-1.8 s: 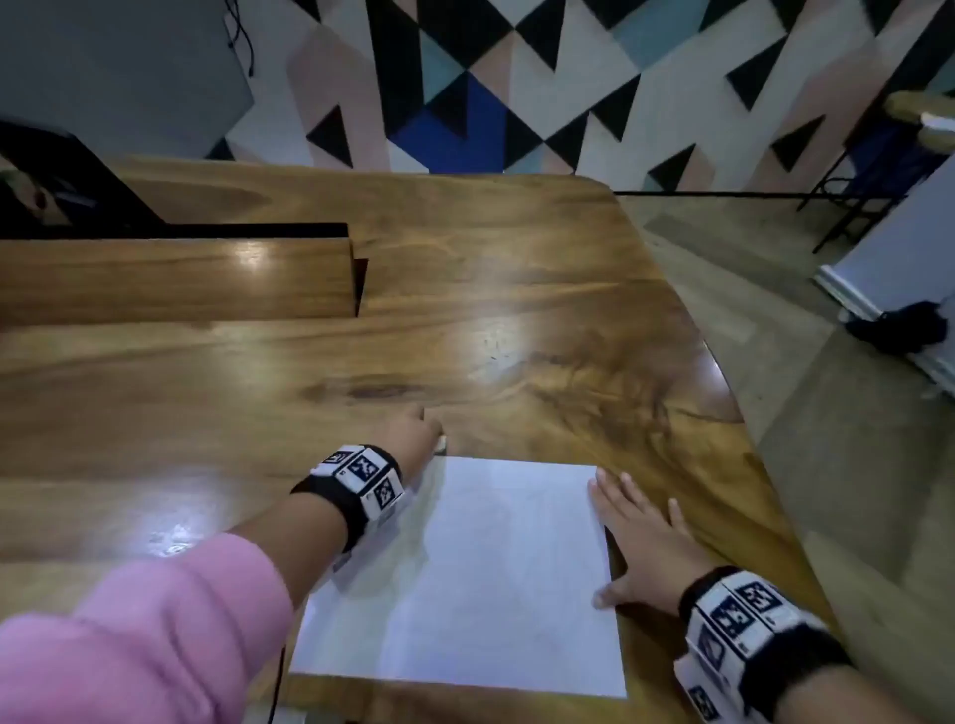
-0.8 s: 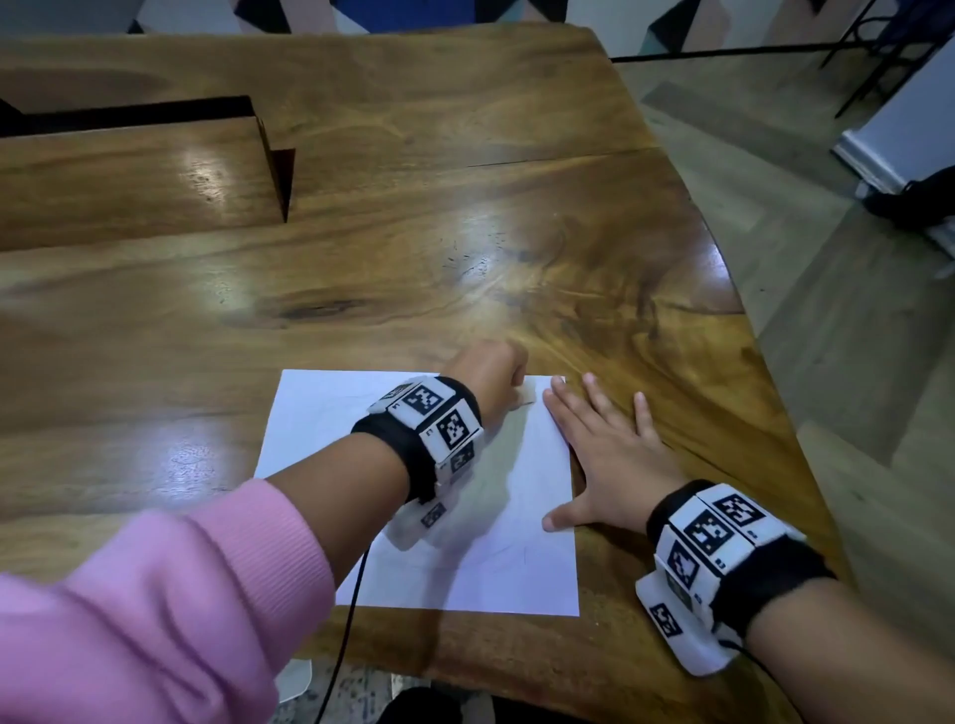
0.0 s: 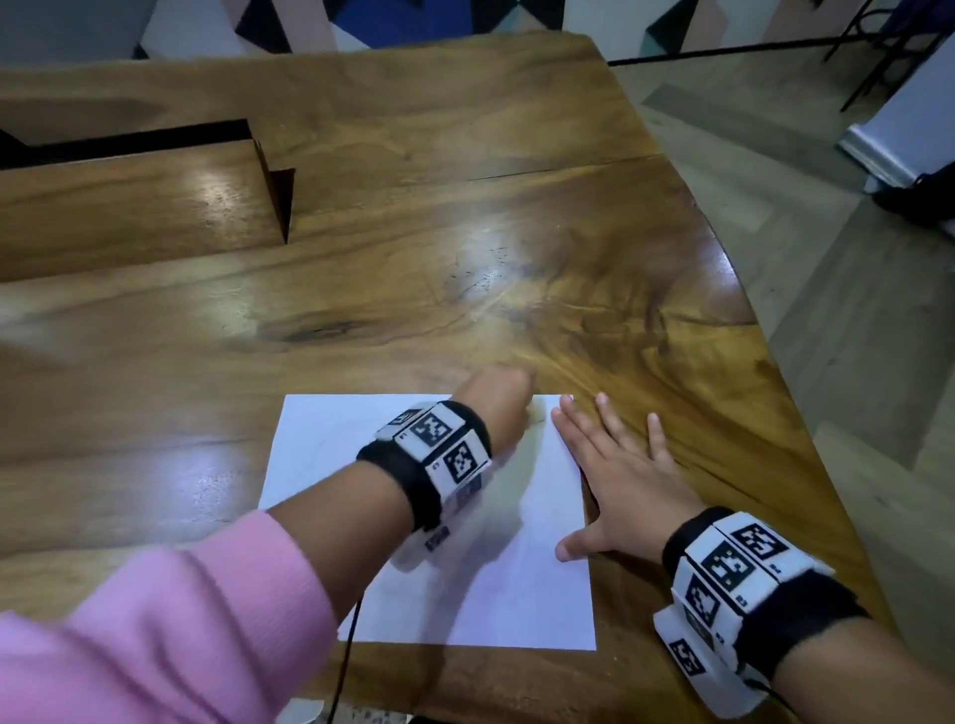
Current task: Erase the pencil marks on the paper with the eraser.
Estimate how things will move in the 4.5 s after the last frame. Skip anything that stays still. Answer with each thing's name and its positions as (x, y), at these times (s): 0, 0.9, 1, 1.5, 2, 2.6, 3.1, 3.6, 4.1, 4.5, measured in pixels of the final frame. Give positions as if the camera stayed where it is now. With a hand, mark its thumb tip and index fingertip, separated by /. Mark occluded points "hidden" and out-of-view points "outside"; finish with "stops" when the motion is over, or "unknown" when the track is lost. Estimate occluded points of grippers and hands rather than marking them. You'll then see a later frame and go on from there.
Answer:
small white eraser: hidden (534, 427) (537, 460) (532, 524) (533, 514) (553, 472) (554, 556) (551, 517) (549, 472) (557, 491)
left hand: (523, 409)/(521, 400) (518, 418)/(519, 413) (520, 451)/(522, 449) (520, 513)/(519, 517) (535, 508)/(522, 503) (549, 463)/(540, 462) (553, 544)/(535, 550) (541, 502)/(536, 504) (545, 461)/(535, 462) (554, 482)/(543, 480)
right hand: (549, 556)/(557, 405) (550, 558)/(557, 405) (548, 556)/(556, 405) (546, 553)/(554, 405) (559, 578)/(555, 407) (558, 589)/(549, 418) (558, 590)/(551, 419) stops

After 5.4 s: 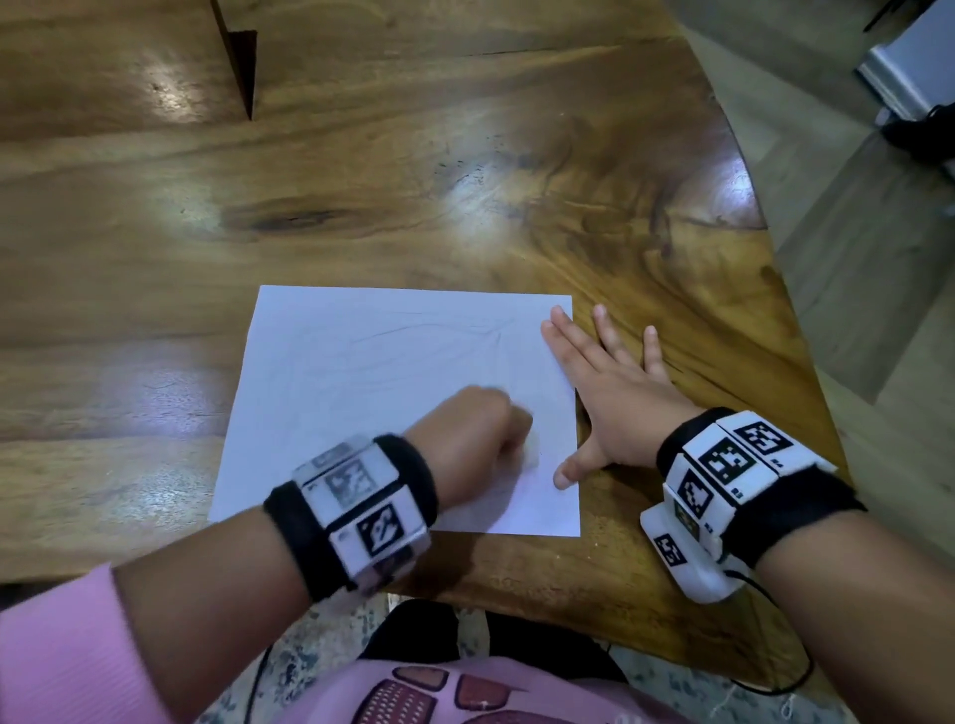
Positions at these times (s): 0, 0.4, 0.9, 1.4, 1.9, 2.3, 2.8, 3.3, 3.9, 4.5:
small white eraser: (528, 452) (512, 471) (515, 479) (509, 416) (501, 481) (519, 431) (517, 407) (508, 436) (514, 477) (444, 409)
white paper sheet with pencil marks: (406, 403) (406, 403) (406, 403) (406, 403) (406, 403) (394, 412) (395, 413) (395, 413) (395, 413) (396, 436)
left hand: (509, 443)/(507, 452) (501, 462)/(489, 469) (498, 472)/(496, 478) (505, 411)/(498, 412) (503, 470)/(491, 471) (520, 421)/(509, 415) (503, 396)/(501, 398) (494, 421)/(493, 428) (510, 464)/(499, 466) (446, 404)/(434, 403)
right hand: (547, 495)/(546, 323) (549, 494)/(546, 323) (550, 494)/(546, 322) (549, 494)/(546, 323) (547, 491)/(546, 323) (542, 493)/(541, 328) (539, 492)/(542, 328) (539, 492)/(542, 328) (534, 487)/(540, 321) (501, 446)/(517, 311)

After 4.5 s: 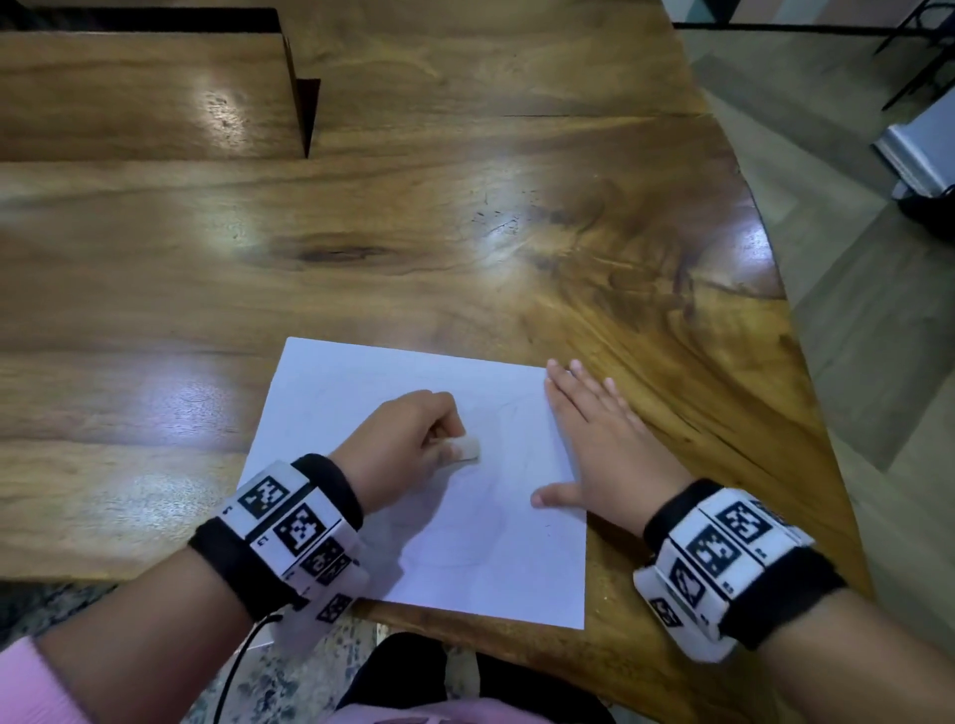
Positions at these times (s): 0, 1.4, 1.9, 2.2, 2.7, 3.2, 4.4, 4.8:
small white eraser: (466, 448) (535, 377) (507, 453) (511, 436) (519, 472) (498, 375) (517, 373) (502, 380)
left hand: (468, 443)/(457, 441) (528, 376)/(522, 383) (508, 453)/(489, 447) (497, 427)/(497, 434) (505, 457)/(507, 463) (503, 375)/(490, 376) (510, 368)/(516, 361) (494, 374)/(495, 375)
right hand: (518, 490)/(543, 359) (517, 494)/(541, 361) (516, 502)/(544, 363) (514, 503)/(545, 363) (514, 503)/(543, 363) (515, 507)/(545, 363) (502, 500)/(526, 363) (503, 499)/(528, 364)

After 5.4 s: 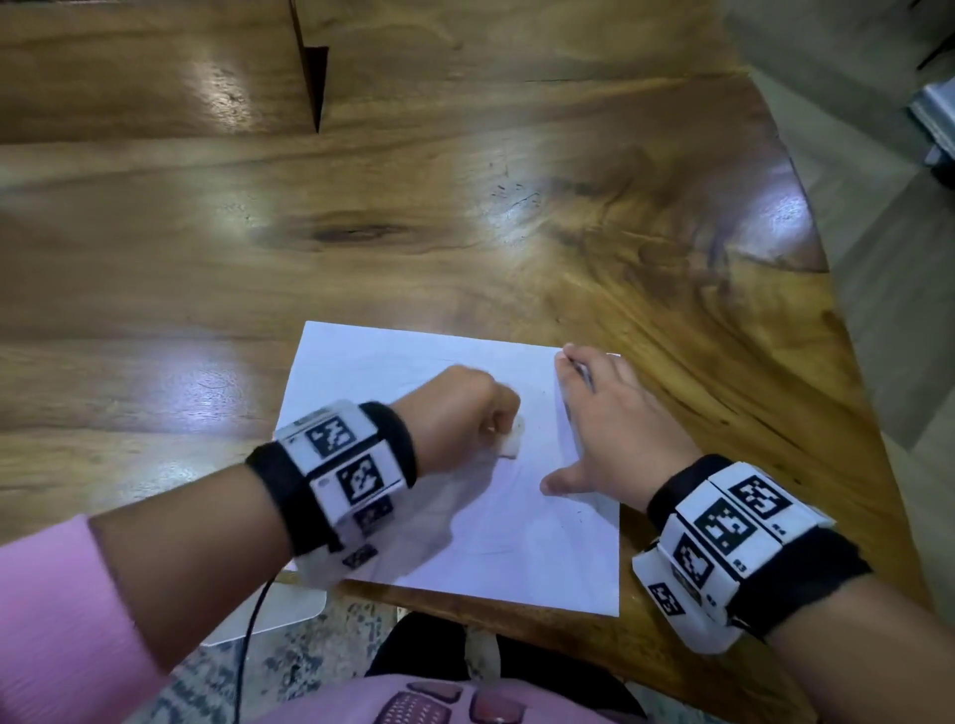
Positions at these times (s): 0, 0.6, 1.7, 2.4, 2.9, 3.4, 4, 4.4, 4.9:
small white eraser: (510, 440) (521, 364) (528, 416) (518, 430) (486, 437) (513, 403) (530, 360) (525, 377) (515, 440)
white paper sheet with pencil marks: (451, 458) (451, 458) (451, 458) (451, 458) (451, 458) (469, 467) stops
left hand: (496, 427)/(501, 435) (508, 355)/(518, 358) (523, 412)/(528, 407) (509, 420)/(515, 417) (490, 435)/(487, 426) (518, 402)/(512, 388) (520, 354)/(523, 349) (516, 365)/(519, 361) (498, 432)/(499, 440)

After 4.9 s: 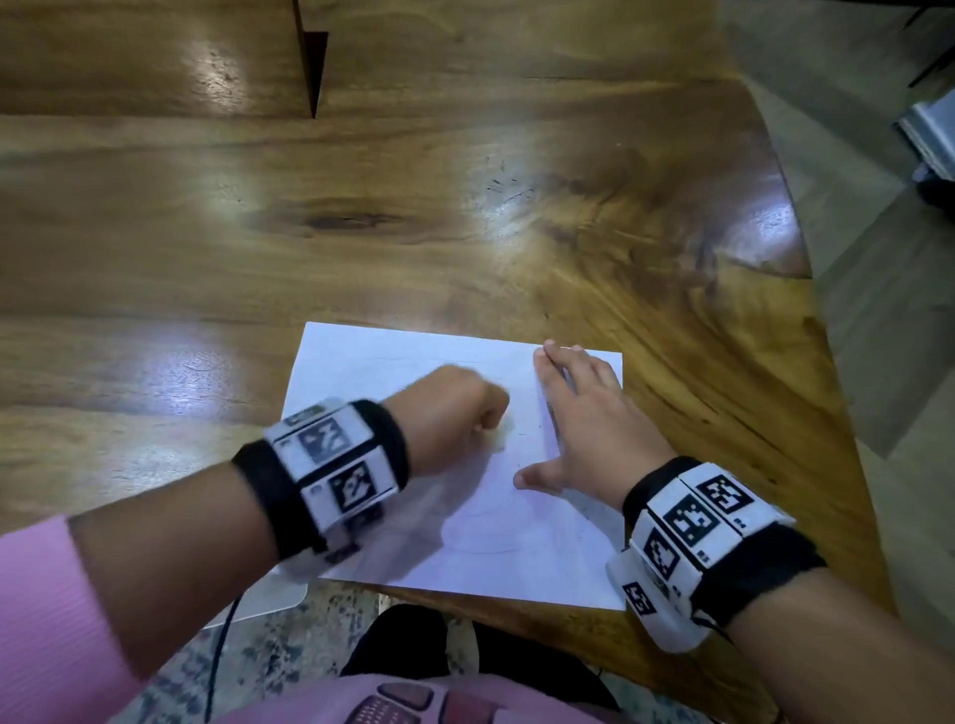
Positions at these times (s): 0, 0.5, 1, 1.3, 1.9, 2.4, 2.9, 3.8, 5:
small white eraser: (500, 431) (497, 432) (507, 380) (499, 455) (522, 400) (490, 435) (503, 350) (491, 439) (486, 420)
left hand: (483, 423)/(484, 431) (484, 418)/(489, 422) (498, 374)/(504, 372) (485, 439)/(491, 443) (513, 394)/(514, 391) (483, 425)/(479, 429) (489, 347)/(496, 343) (475, 436)/(478, 440) (485, 409)/(474, 415)

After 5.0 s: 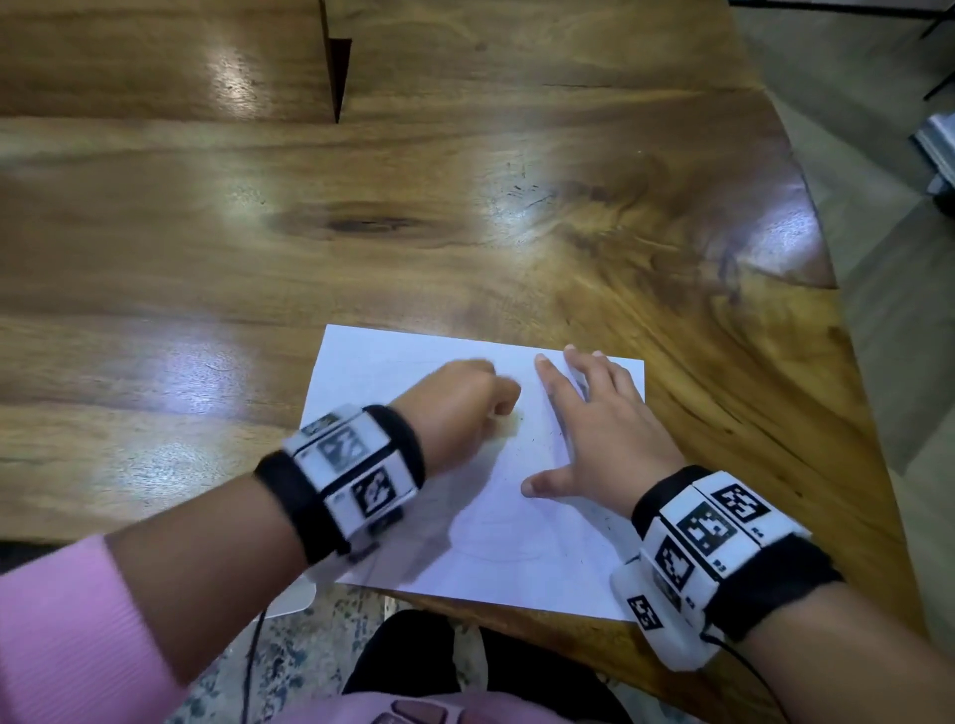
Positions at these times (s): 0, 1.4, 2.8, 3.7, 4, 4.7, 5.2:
small white eraser: (507, 425) (514, 428) (529, 409) (512, 358) (498, 451) (514, 423) (506, 468)
left hand: (506, 415)/(496, 420) (501, 420)/(501, 423) (516, 399)/(520, 396) (502, 356)/(506, 353) (493, 443)/(486, 448) (501, 414)/(502, 420) (497, 457)/(495, 467)

